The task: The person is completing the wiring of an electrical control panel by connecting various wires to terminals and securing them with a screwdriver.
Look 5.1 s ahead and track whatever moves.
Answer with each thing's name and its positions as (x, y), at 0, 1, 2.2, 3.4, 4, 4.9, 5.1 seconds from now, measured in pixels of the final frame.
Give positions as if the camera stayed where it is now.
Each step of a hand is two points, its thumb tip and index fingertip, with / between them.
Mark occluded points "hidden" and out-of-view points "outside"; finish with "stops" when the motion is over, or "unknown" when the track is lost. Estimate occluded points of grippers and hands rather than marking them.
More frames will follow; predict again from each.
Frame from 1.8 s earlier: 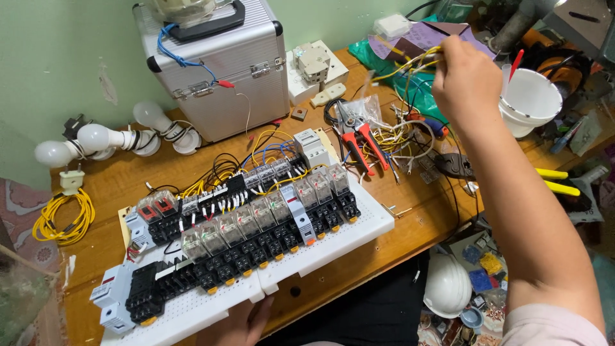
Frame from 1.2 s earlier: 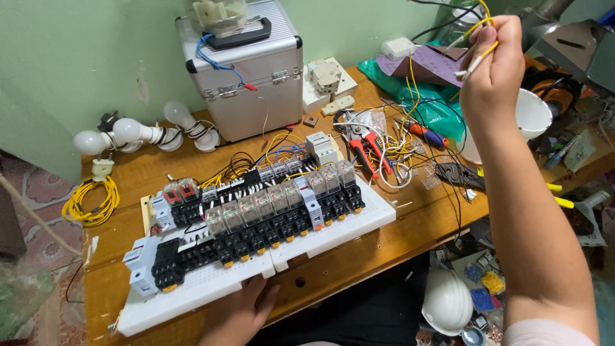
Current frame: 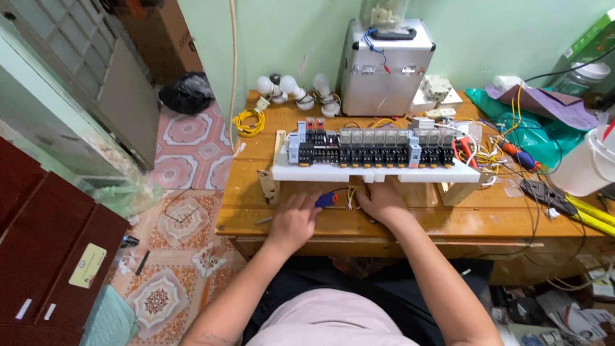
blue and orange screwdriver: (306, 205) (310, 205) (308, 204) (326, 208) stops
bunch of short yellow and black wires: (352, 195) (363, 188) (362, 191) (364, 196) stops
left hand: (324, 210)/(316, 202) (321, 213)/(320, 203) (317, 211)/(321, 194) (334, 265)/(321, 242) unknown
right hand: (360, 189)/(368, 201) (367, 189)/(373, 181) (365, 196)/(366, 185) (370, 191)/(370, 189) (395, 208)/(395, 199) (478, 170)/(476, 157) (490, 169)/(481, 159)

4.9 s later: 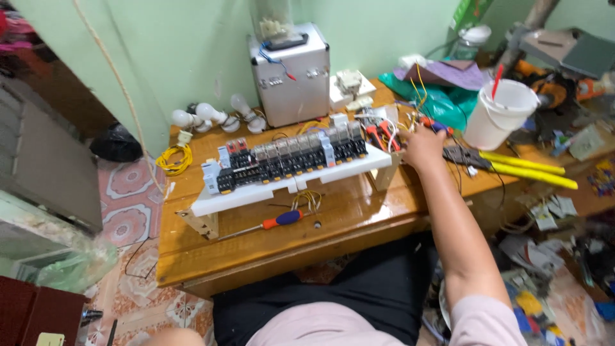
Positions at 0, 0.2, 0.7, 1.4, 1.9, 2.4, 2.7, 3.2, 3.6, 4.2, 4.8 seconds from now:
blue and orange screwdriver: (269, 224) (269, 224) (269, 224) (265, 229) (269, 226) (267, 226) (267, 226) (267, 227) (258, 228) (257, 229) (254, 234)
bunch of yellow, blue and black wires: (408, 130) (409, 125) (404, 113) (413, 68) (435, 10) (455, 117) (289, 254) (306, 201) stops
right hand: (403, 148)/(398, 135) (412, 143)/(403, 137) (414, 113)/(411, 109) (424, 60)/(423, 59) outside (468, 95)/(451, 122) (293, 242)/(286, 237) (298, 210)/(300, 196) (303, 186)/(310, 179) (401, 205)/(406, 194) (426, 138)/(425, 134)

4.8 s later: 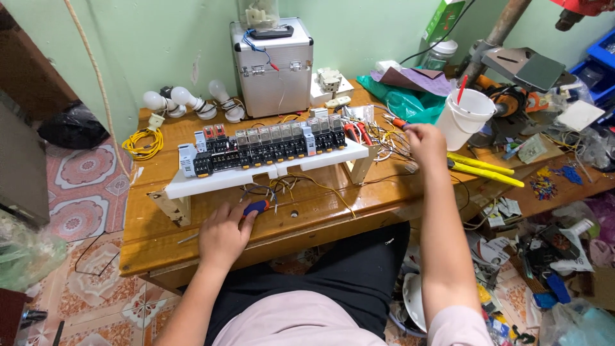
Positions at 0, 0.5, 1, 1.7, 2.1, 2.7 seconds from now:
right hand: (404, 134)/(403, 131) (392, 127)/(393, 119) (429, 124)/(435, 137) (298, 174)/(309, 161) (291, 174)/(298, 173) (285, 180)/(284, 182)

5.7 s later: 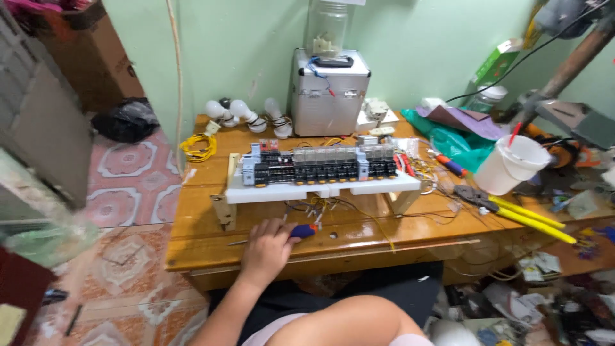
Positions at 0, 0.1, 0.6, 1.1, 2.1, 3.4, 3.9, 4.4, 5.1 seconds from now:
short yellow wire with white ends: hidden hidden (292, 217) (292, 227) (247, 189) (255, 177) (255, 179) (258, 182) (256, 186)
left hand: (299, 240)/(295, 226) (302, 239)/(298, 225) (287, 252)/(278, 243) (279, 237)/(280, 230) (257, 191)/(262, 189) (261, 178)/(260, 175) (263, 178)/(262, 177) (264, 181)/(264, 180) (267, 196)/(256, 179)
right hand: outside (251, 314)/(219, 317) (308, 216)/(308, 191) (305, 224)/(320, 195) (264, 199)/(265, 183) (283, 162)/(283, 161) (282, 162)/(282, 161) (282, 163)/(283, 162) (277, 175)/(273, 168)

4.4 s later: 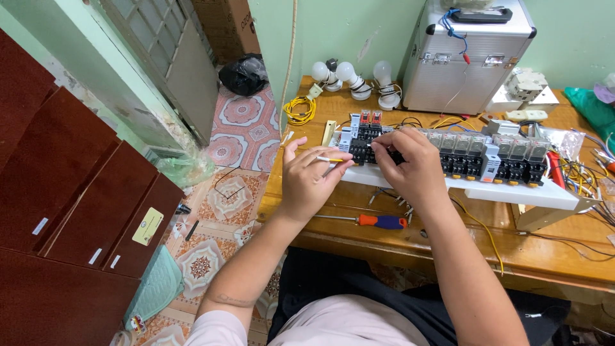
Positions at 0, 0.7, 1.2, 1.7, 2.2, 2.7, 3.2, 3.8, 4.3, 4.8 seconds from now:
blue and orange screwdriver: (365, 220) (365, 220) (367, 222) (363, 226) (344, 78) (349, 80) (355, 77) (358, 84) stops
left hand: (350, 161)/(350, 160) (350, 177)/(342, 157) (377, 244)/(390, 222) (370, 234)/(378, 217) (349, 83)/(342, 47) (357, 85)/(348, 48) (362, 78)/(363, 13) (377, 55)/(374, 26) (377, 47)/(378, 21) (374, 44)/(374, 13)
right hand: (375, 144)/(375, 143) (365, 156)/(363, 148) (372, 154)/(369, 148) (375, 150)/(371, 146) (362, 168)/(359, 167) (366, 163)/(361, 162) (366, 159)/(364, 159) stops

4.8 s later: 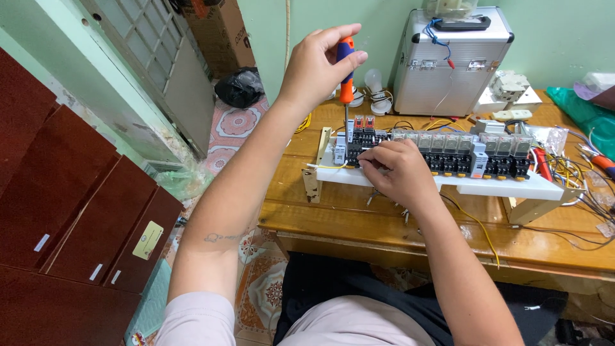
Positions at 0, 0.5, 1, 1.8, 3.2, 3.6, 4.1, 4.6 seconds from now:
blue and orange screwdriver: (346, 94) (346, 95) (281, 125) (271, 236) (316, 187) (320, 121) (318, 115) (309, 105)
short yellow wire with white ends: (337, 167) (337, 166) (336, 170) (364, 164) (366, 169) (358, 167) stops
left hand: (362, 56)/(360, 28) (357, 58)/(355, 27) (239, 86)/(238, 44) (257, 201)/(270, 191) (359, 173)/(355, 169) (325, 122)/(339, 77) (323, 86)/(319, 39) (312, 75)/(308, 30)
right hand: (363, 162)/(361, 161) (362, 162)/(361, 161) (360, 161)/(357, 156) (378, 163)/(378, 158) (368, 169)/(368, 165) (367, 161)/(368, 160) (365, 162)/(366, 159) (363, 172)/(366, 169)

